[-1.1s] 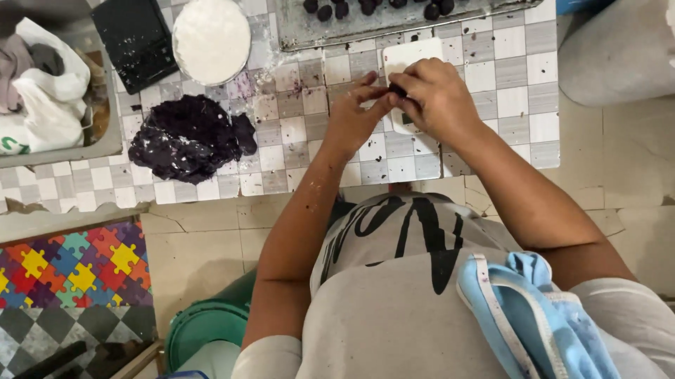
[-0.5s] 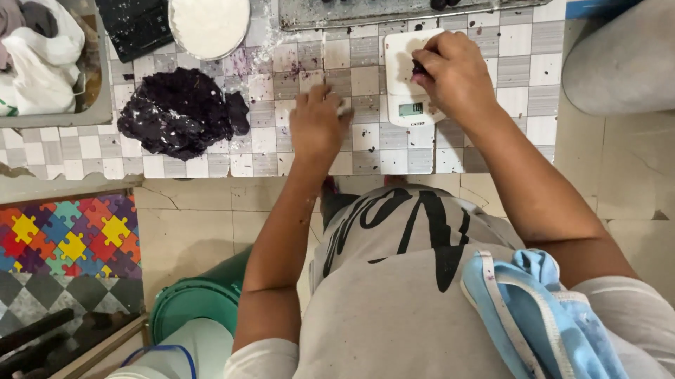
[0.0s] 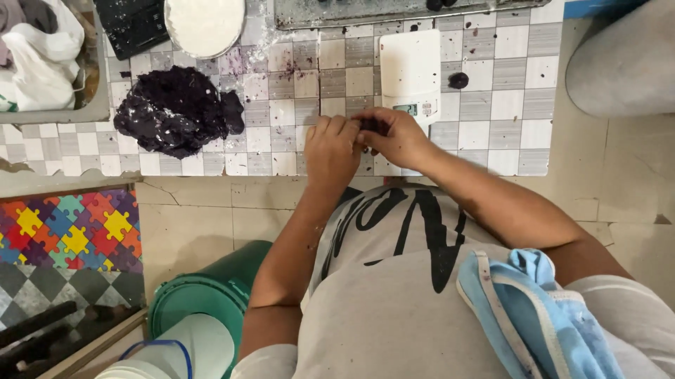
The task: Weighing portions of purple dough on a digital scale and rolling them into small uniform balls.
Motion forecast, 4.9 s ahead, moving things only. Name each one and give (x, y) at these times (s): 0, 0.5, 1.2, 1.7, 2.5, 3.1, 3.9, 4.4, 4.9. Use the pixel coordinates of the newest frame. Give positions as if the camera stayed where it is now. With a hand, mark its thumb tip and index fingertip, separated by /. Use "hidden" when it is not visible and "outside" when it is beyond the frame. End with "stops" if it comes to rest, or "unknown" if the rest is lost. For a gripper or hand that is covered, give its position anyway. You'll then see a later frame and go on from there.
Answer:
purple dough ball: (458, 80) hidden hidden (447, 44) (464, 44) (478, 43) hidden hidden hidden
purple dough portion: (370, 126) (418, 45) (403, 62) (403, 62) (361, 63) (393, 78) stops
tiny purple dough scrap: hidden (329, 111) (328, 96) (328, 84) (323, 102) (319, 113) (314, 119) (310, 124) (310, 124)
left hand: (358, 134)/(354, 127) (332, 112)/(332, 103) (421, 84)/(423, 85) (352, 77)/(359, 73) (363, 61)/(368, 80) (336, 109)/(338, 95) (325, 80)/(338, 47) (366, 17)/outside (279, 46)/(281, 10)
right hand: (358, 133)/(354, 114) (415, 55)/(414, 24) (418, 92)/(413, 65) (423, 61)/(434, 33) (369, 74)/(364, 45) (467, 20)/(468, 18) (397, 95)/(386, 57) (435, 62)/(456, 25) unknown

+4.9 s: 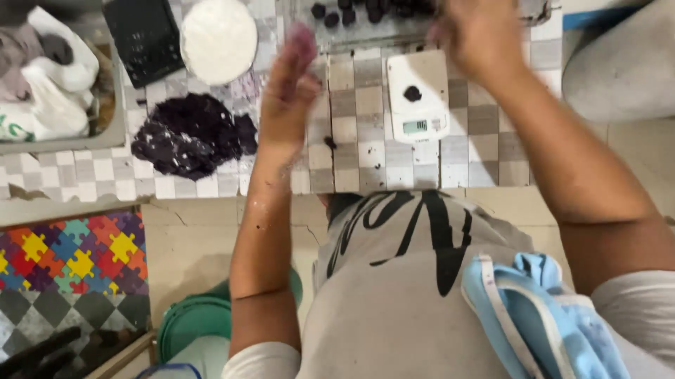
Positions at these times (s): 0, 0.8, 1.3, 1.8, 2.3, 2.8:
purple dough portion: (412, 94) (380, 113) (418, 88) (418, 88) hidden hidden
tiny purple dough scrap: (330, 142) hidden hidden (332, 119) stops
left hand: (299, 68)/(297, 33) (370, 120)/(365, 116) (335, 118)/(340, 112) (334, 122)/(330, 111) (364, 68)/(372, 50) (302, 127)/(270, 76)

